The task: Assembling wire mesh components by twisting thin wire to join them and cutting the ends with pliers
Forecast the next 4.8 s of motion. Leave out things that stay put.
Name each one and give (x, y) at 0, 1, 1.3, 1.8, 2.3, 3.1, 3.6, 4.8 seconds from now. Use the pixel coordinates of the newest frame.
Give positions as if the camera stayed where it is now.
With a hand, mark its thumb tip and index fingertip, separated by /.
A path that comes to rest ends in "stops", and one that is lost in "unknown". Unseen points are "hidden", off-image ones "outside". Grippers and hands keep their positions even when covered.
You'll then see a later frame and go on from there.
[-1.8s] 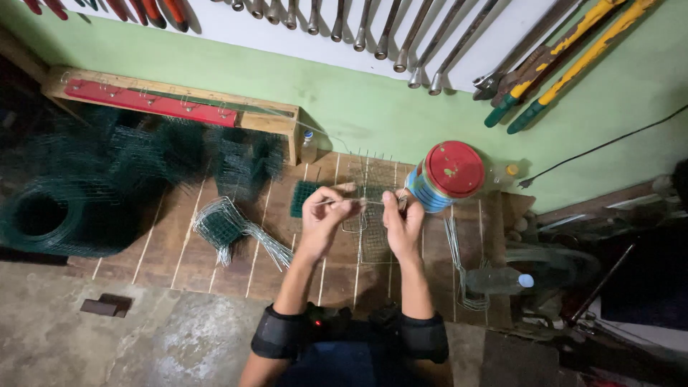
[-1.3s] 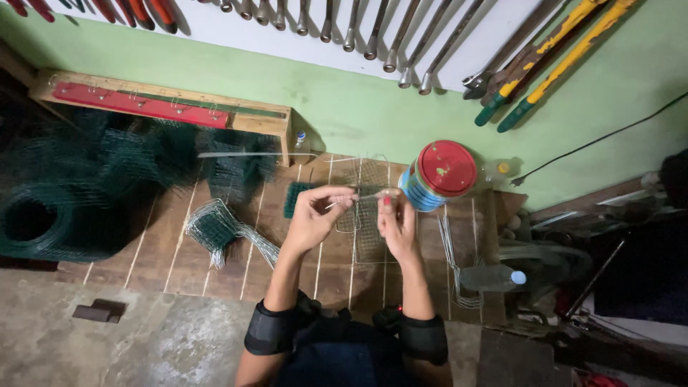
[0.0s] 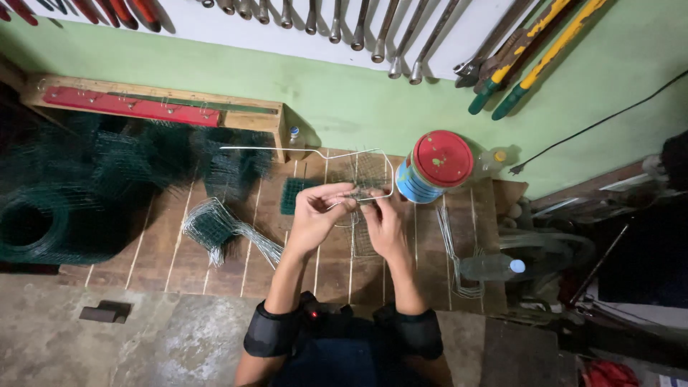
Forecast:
wire mesh panel with bent wire frame: (359, 174) (368, 188) (361, 178) (357, 189) (368, 184) (356, 178) (341, 174) (327, 162)
red-handled pliers: (372, 203) (375, 211) (374, 206) (375, 207) (376, 209) (370, 206) (387, 205) (340, 206)
left hand: (349, 205)/(352, 188) (356, 214)/(361, 200) (355, 207)/(355, 193) (351, 197)/(351, 185) (353, 209)/(358, 196) (352, 207)/(354, 196) (321, 202)/(305, 187) (295, 178)/(280, 134)
right hand: (362, 203)/(366, 191) (365, 213)/(375, 199) (367, 208)/(370, 200) (361, 203)/(356, 214) (362, 213)/(372, 199) (361, 204)/(365, 206) (367, 208)/(379, 211) (350, 184)/(341, 185)

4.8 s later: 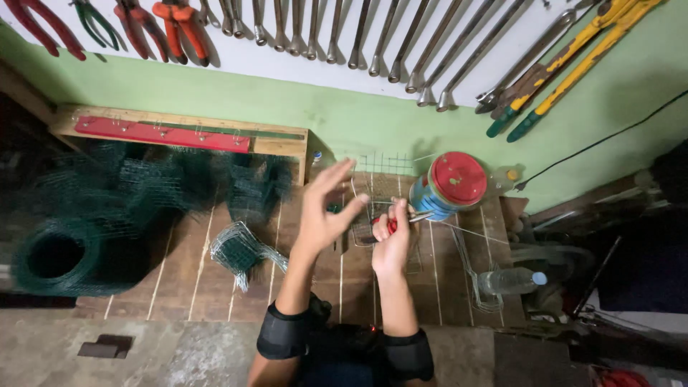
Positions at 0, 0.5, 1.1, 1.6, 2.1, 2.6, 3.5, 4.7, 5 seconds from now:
wire mesh panel with bent wire frame: (382, 183) (369, 179) (362, 178) (366, 179) (373, 175) (377, 173) (382, 193) (390, 185) (384, 192)
red-handled pliers: (396, 224) (382, 221) (374, 221) (382, 219) (397, 204) (384, 206) (387, 204) (401, 214) (392, 207)
left hand: (365, 199)/(352, 159) (365, 208)/(363, 175) (362, 200)/(355, 176) (368, 202)/(362, 176) (374, 201)/(369, 172) (374, 199)/(372, 174) (379, 200)/(379, 186) (389, 212)/(386, 185) (380, 206)/(384, 196)
right hand: (405, 202)/(396, 203) (388, 200)/(381, 212) (379, 202)/(372, 202) (387, 200)/(380, 203) (397, 203)/(396, 194) (385, 208)/(374, 206) (394, 203)/(380, 218) (400, 212)/(402, 209) (391, 209)/(383, 220)

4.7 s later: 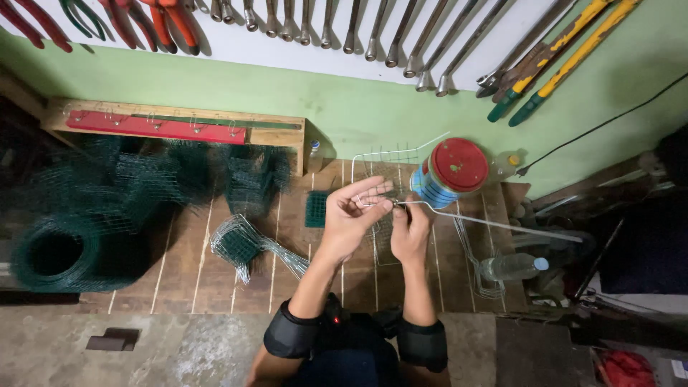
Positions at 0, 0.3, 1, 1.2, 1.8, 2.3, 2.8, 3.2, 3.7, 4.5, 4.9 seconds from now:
wire mesh panel with bent wire frame: (387, 177) (380, 185) (390, 189) (390, 188) (390, 182) (373, 165) (392, 174) (412, 172) (412, 195) (429, 176) (427, 198)
red-handled pliers: (399, 207) (390, 200) (398, 211) (398, 211) (405, 211) (406, 213) (419, 209) (448, 205) (457, 205) (452, 212) (463, 201)
left hand: (386, 206)/(382, 178) (377, 199)/(380, 190) (377, 207)/(384, 185) (378, 208)/(383, 184) (385, 210)/(388, 185) (376, 193)/(371, 171) (386, 198)/(386, 175) (404, 199)/(400, 169) (392, 190)/(386, 177) (403, 184)/(394, 185) (413, 189)/(407, 169)
right hand: (397, 205)/(399, 201) (389, 202)/(380, 213) (384, 215)/(397, 196) (385, 216)/(396, 196) (392, 212)/(405, 203) (390, 201)/(402, 204) (408, 192)/(408, 195) (436, 190)/(432, 191) (439, 196)/(435, 199) (433, 201)/(432, 199) (445, 196)/(444, 201)

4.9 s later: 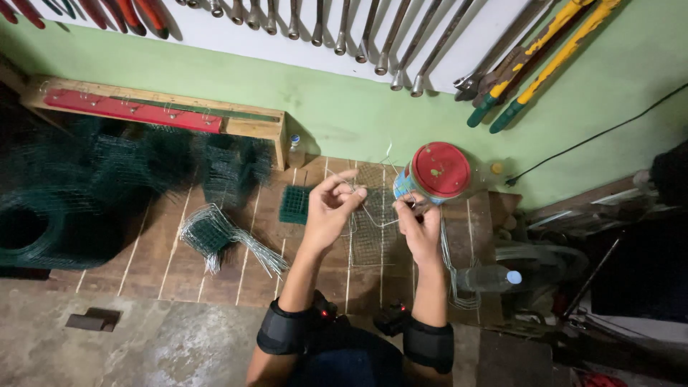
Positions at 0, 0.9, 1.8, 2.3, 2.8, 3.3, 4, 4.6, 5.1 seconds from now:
wire mesh panel with bent wire frame: (378, 204) (377, 178) (371, 184) (369, 185) (373, 182) (355, 180) (332, 184) (326, 179) (312, 171)
red-handled pliers: (416, 210) (400, 209) (398, 213) (396, 210) (399, 210) (376, 210) (350, 219) (344, 214) (326, 211)
left hand: (362, 194)/(357, 174) (354, 207)/(355, 183) (347, 204)/(347, 188) (345, 201)/(344, 193) (352, 211)/(350, 185) (336, 203)/(330, 185) (310, 200)/(301, 187) (307, 205)/(297, 184) (299, 204)/(280, 177)
right hand: (397, 203)/(397, 208) (389, 196)/(387, 207) (382, 201)/(379, 211) (380, 201)/(378, 212) (385, 198)/(384, 213) (361, 198)/(360, 209) (334, 205)/(335, 216) (331, 200)/(331, 209) (315, 194)/(319, 209)

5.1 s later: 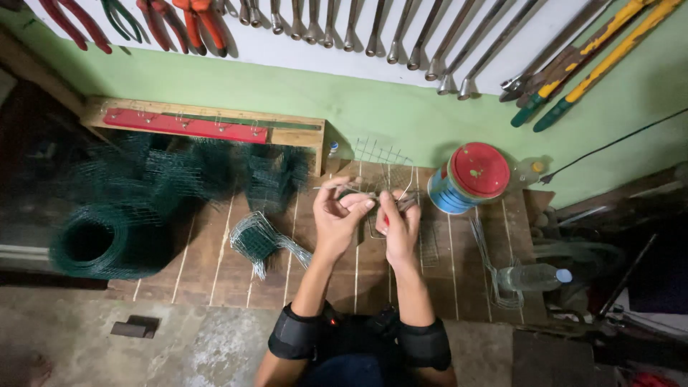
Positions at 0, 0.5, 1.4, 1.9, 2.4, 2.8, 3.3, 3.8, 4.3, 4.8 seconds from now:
wire mesh panel with bent wire frame: (382, 172) (371, 168) (377, 173) (382, 178) (370, 170) (370, 196) (362, 176) (400, 169) (426, 178) (429, 180)
red-handled pliers: (397, 211) (389, 211) (395, 213) (399, 207) (395, 210) (416, 206) (401, 212) (422, 217) (456, 224) (466, 226)
left hand: (368, 204)/(349, 178) (360, 197)/(337, 175) (370, 194)/(345, 186) (374, 198)/(356, 200) (361, 194)/(332, 169) (349, 186)/(348, 167) (343, 181)/(334, 161) (382, 198)/(380, 172) (407, 197)/(400, 177) (409, 198)/(406, 183)
right hand: (386, 194)/(389, 209) (380, 197)/(374, 197) (383, 198)/(382, 198) (388, 195)/(384, 196) (392, 195)/(391, 198) (407, 192)/(403, 179) (400, 194)/(396, 203) (426, 198)/(426, 202) (444, 205)/(440, 215) (454, 209)/(449, 216)

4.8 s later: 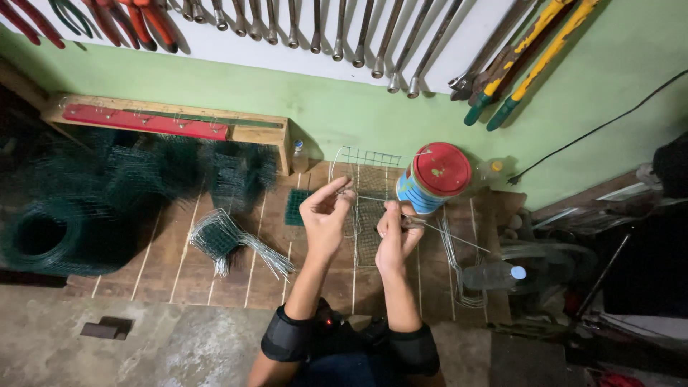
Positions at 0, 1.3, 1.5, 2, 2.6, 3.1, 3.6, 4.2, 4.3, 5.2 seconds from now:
wire mesh panel with bent wire frame: (369, 176) (367, 183) (369, 185) (366, 193) (372, 193) (376, 194) (369, 189) (350, 183) (341, 182) (327, 180)
red-handled pliers: (404, 223) (394, 231) (397, 229) (408, 228) (413, 226) (414, 224) (406, 224) (382, 224) (377, 224) (354, 224)
left hand: (348, 194)/(346, 179) (354, 203)/(343, 184) (356, 203)/(342, 185) (340, 195)/(329, 171) (349, 196)/(339, 175) (350, 194)/(342, 177) (344, 189)/(335, 168) (356, 212)/(353, 190) (349, 211)/(345, 189) (323, 202)/(324, 188)
right hand: (393, 205)/(388, 213) (391, 210)/(385, 218) (394, 211)/(388, 217) (401, 213)/(397, 218) (408, 209)/(405, 213) (410, 207)/(405, 210) (405, 205)/(398, 214) (382, 204)/(377, 210) (374, 204)/(366, 213) (353, 205)/(347, 208)

